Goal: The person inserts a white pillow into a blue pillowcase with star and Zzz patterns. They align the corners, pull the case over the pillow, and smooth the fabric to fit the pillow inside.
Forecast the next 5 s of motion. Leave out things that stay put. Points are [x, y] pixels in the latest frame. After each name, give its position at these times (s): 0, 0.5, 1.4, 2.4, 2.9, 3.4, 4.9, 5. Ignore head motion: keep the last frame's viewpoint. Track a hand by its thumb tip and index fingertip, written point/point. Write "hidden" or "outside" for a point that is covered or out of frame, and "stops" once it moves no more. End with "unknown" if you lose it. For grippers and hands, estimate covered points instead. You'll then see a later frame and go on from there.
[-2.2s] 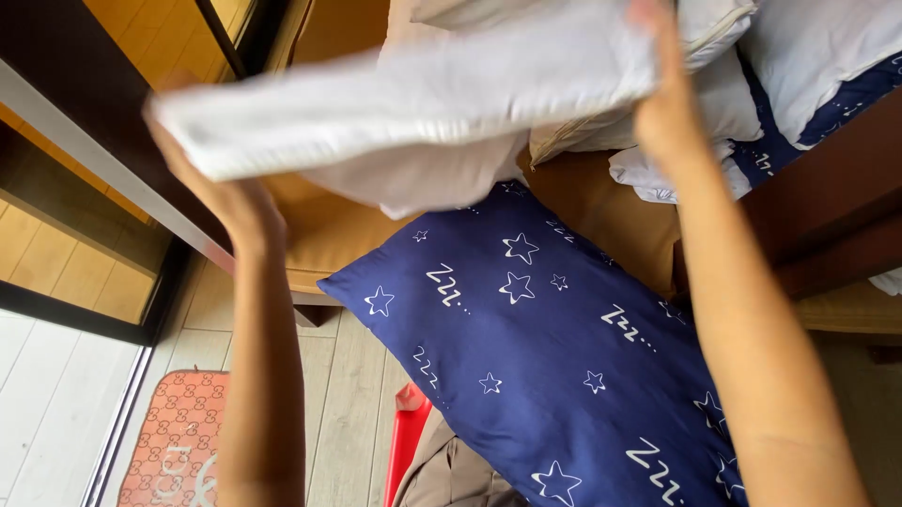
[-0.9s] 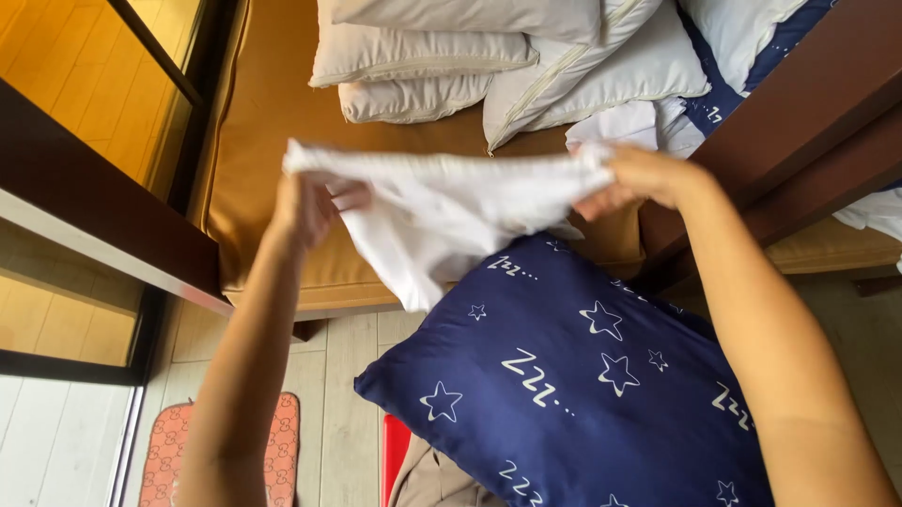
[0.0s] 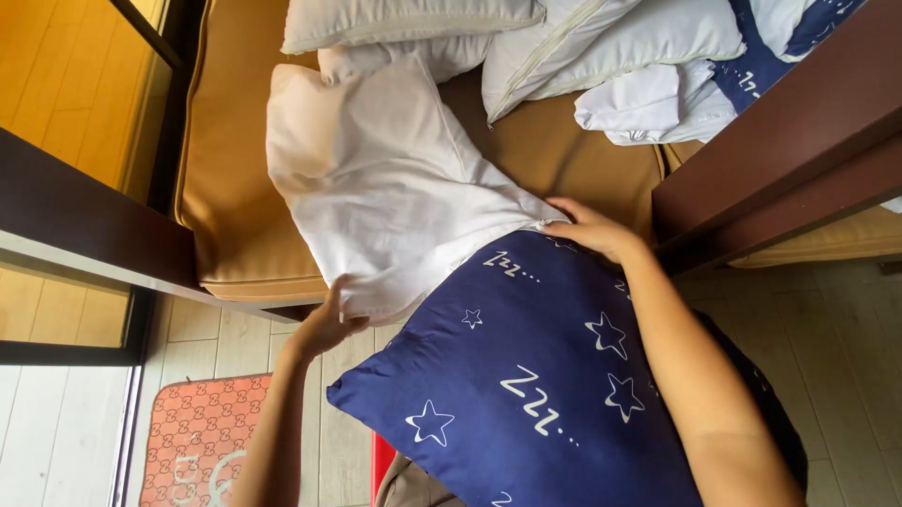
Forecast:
white pillowcase: [388, 183] [397, 181] [415, 183] [400, 204] [365, 225] [330, 238] [358, 276] [361, 269]
blue pillow with star and Zzz pattern: [550, 380] [542, 388] [562, 416] [543, 416] [517, 444] [555, 445] [568, 392] [568, 392]
left hand: [374, 316]/[348, 269] [501, 246]/[497, 231] [562, 251]/[554, 249] [352, 334]/[344, 311] [347, 349]/[339, 344] [378, 345]/[377, 339] [412, 438]/[407, 423] [399, 386]/[397, 364]
right hand: [548, 226]/[545, 201] [580, 239]/[591, 239] [537, 272]/[597, 211] [536, 262]/[555, 251] [508, 320]/[523, 261] [454, 357]/[384, 331] [546, 205]/[542, 191] [550, 200]/[553, 194]

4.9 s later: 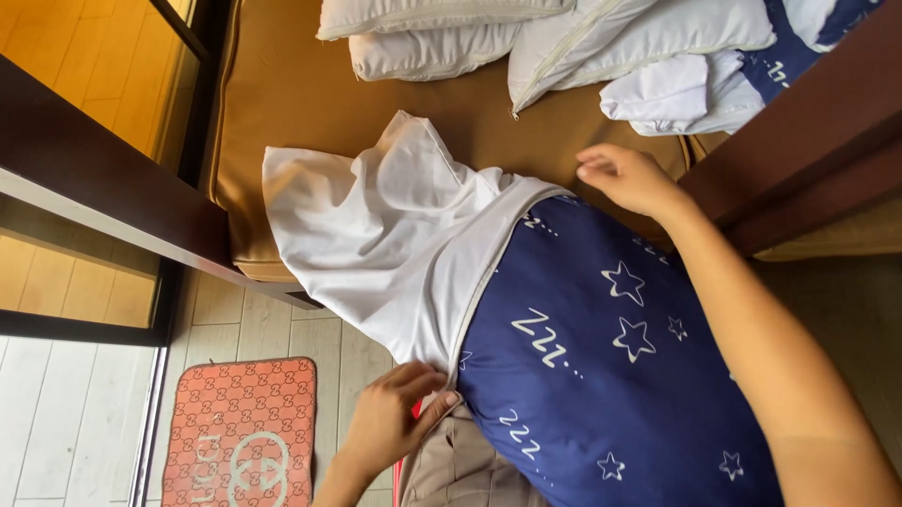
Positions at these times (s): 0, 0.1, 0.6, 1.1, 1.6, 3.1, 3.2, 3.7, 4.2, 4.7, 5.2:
white pillowcase: [402, 239] [405, 233] [446, 252] [466, 219] [429, 237] [432, 212] [433, 211] [444, 206] [449, 207] [444, 210] [468, 204]
blue pillow with star and Zzz pattern: [606, 359] [606, 359] [620, 315] [649, 320] [672, 380] [604, 320] [605, 320] [611, 323] [617, 322] [610, 339] [630, 285]
left hand: [452, 392]/[446, 380] [440, 344]/[436, 326] [429, 170]/[432, 158] [525, 130]/[515, 125] [557, 224]/[554, 215] [511, 193]/[510, 193] [519, 196]/[516, 197] [565, 183]/[561, 183] [535, 177]/[533, 170] [554, 190]/[549, 190] [549, 168]/[550, 157]
right hand: [580, 180]/[575, 167] [582, 179]/[583, 174] [620, 219]/[623, 222] [628, 212]/[626, 224] [605, 223]/[623, 200] [562, 187]/[557, 184] [565, 191]/[559, 190] [589, 184]/[582, 188] [576, 183]/[565, 182] [601, 200]/[594, 201] [601, 168]/[584, 157]

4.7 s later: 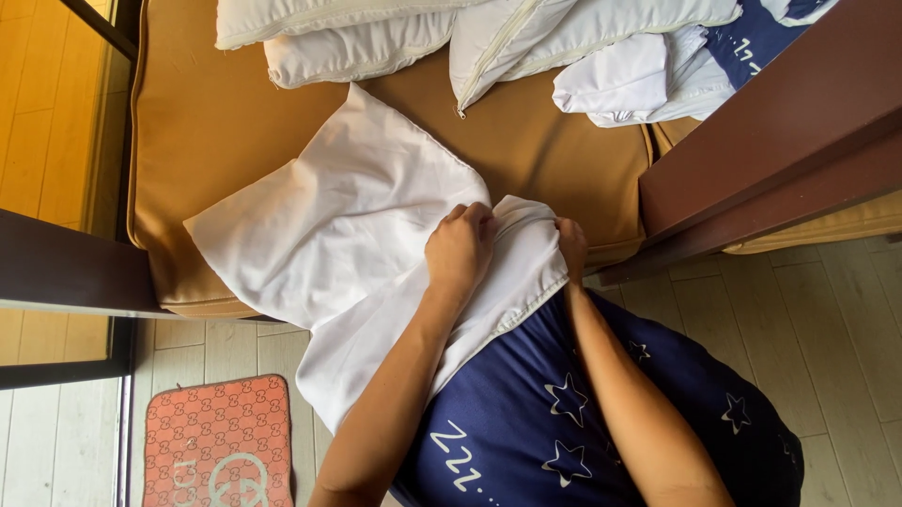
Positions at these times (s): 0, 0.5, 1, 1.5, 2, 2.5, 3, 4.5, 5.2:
white pillowcase: [378, 246] [388, 257] [395, 259] [403, 258] [405, 268] [398, 268] [401, 271] [405, 275] [400, 282]
blue pillow with star and Zzz pattern: [557, 401] [554, 393] [561, 414] [563, 420] [565, 420] [564, 417] [554, 403] [559, 409] [560, 413]
left hand: [492, 225]/[487, 224] [472, 218]/[473, 203] [549, 190]/[532, 180] [557, 234]/[549, 232] [550, 202]/[551, 205] [554, 292]/[558, 288] [525, 310]/[514, 313] [474, 225]/[475, 236] [494, 251]/[500, 255]
right hand: [556, 217]/[549, 215] [542, 200]/[524, 185] [573, 259]/[568, 238] [547, 283]/[557, 255] [549, 254]/[552, 231] [546, 268]/[548, 218] [518, 193]/[506, 194] [543, 203]/[534, 194] [543, 203]/[534, 196]

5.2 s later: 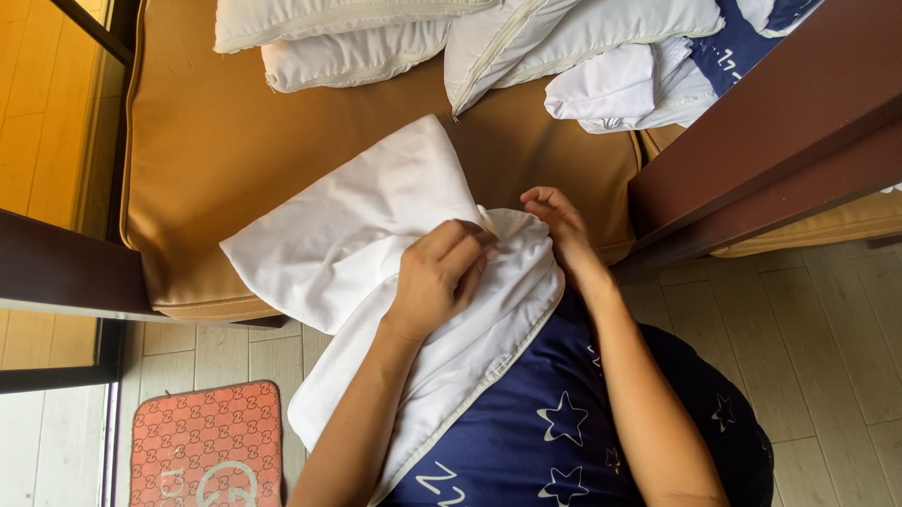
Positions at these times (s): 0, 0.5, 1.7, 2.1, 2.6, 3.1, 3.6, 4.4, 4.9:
white pillowcase: [395, 279] [392, 280] [409, 289] [404, 292] [420, 296] [418, 304] [426, 311] stops
left hand: [487, 246]/[493, 250] [473, 227]/[470, 224] [456, 234]/[449, 230] [496, 265]/[486, 268] [462, 235]/[455, 226] [473, 284]/[475, 288] [453, 254]/[460, 219] [449, 268]/[459, 239] [489, 267]/[505, 280]
right hand: [535, 203]/[526, 196] [539, 208]/[531, 197] [557, 193]/[549, 191] [562, 183]/[549, 195] [568, 195]/[559, 193] [555, 194]/[542, 202] [532, 205]/[532, 202] [533, 220]/[519, 207] [526, 208]/[505, 203]

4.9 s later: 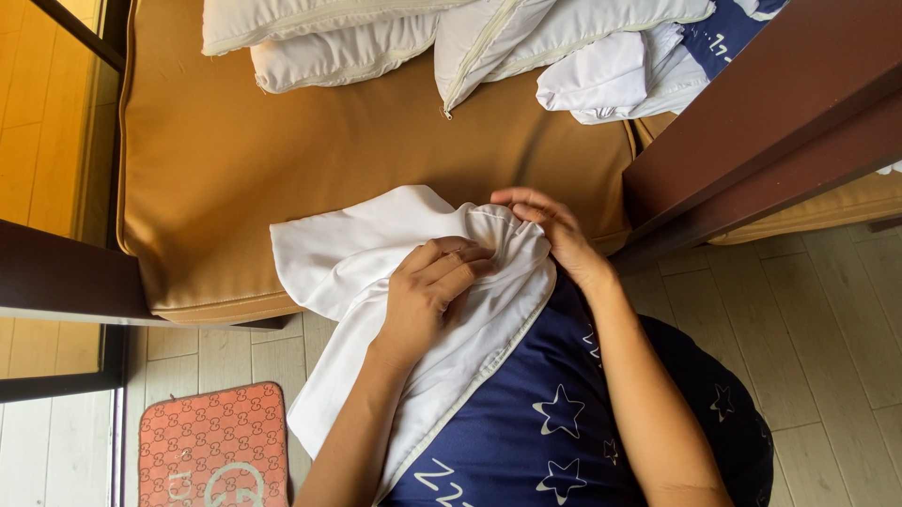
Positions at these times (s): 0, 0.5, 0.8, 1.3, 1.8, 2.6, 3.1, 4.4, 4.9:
white pillowcase: [423, 313] [429, 303] [430, 307] [421, 312] [430, 321] [432, 321] [428, 323] [438, 320] [436, 330]
left hand: [481, 265]/[498, 277] [468, 252]/[460, 231] [474, 262]/[464, 245] [483, 303]/[484, 310] [469, 259]/[460, 235] [462, 256]/[445, 238] [478, 267]/[442, 215] [482, 207]/[487, 200] [494, 273]/[463, 225]
right hand: [519, 205]/[499, 200] [554, 205]/[545, 212] [542, 194]/[541, 205] [517, 213]/[501, 187] [531, 236]/[519, 216] [533, 238]/[520, 225] [532, 238]/[511, 191] [526, 218]/[520, 195] [534, 250]/[513, 201]

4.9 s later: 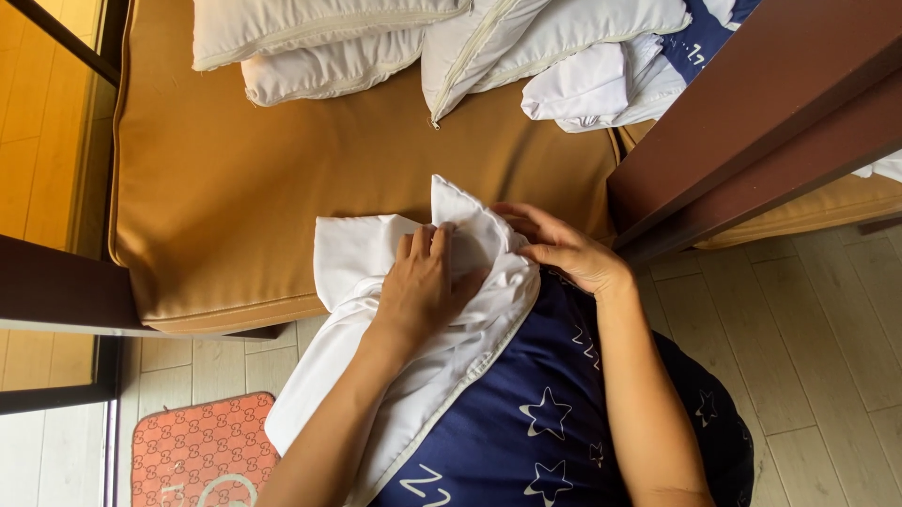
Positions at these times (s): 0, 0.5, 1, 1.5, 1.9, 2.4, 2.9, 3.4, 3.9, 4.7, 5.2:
white pillowcase: [423, 331] [423, 334] [421, 335] [419, 335] [418, 331] [424, 319] [426, 321] [423, 321] [423, 322] [458, 331] [441, 320]
blue pillow with star and Zzz pattern: [540, 404] [540, 406] [543, 407] [540, 400] [539, 399] [543, 394] [544, 399] [539, 397] [541, 395] [543, 455] [545, 448]
left hand: [479, 274]/[449, 228] [480, 279]/[466, 236] [485, 282]/[475, 285] [470, 257]/[454, 213] [461, 248]/[428, 238] [474, 208]/[476, 196] [488, 220]/[480, 180] [487, 223]/[468, 195] [467, 224]/[463, 234] [481, 207]/[483, 206] [353, 281]/[362, 271]
right hand: [516, 250]/[497, 204] [522, 258]/[507, 217] [525, 240]/[514, 204] [507, 220]/[496, 208] [506, 214]/[492, 205] [512, 232]/[494, 228] [526, 238]/[504, 222] [524, 206]/[511, 210] [540, 262]/[526, 245] [589, 386]/[581, 382] [614, 347]/[604, 323]

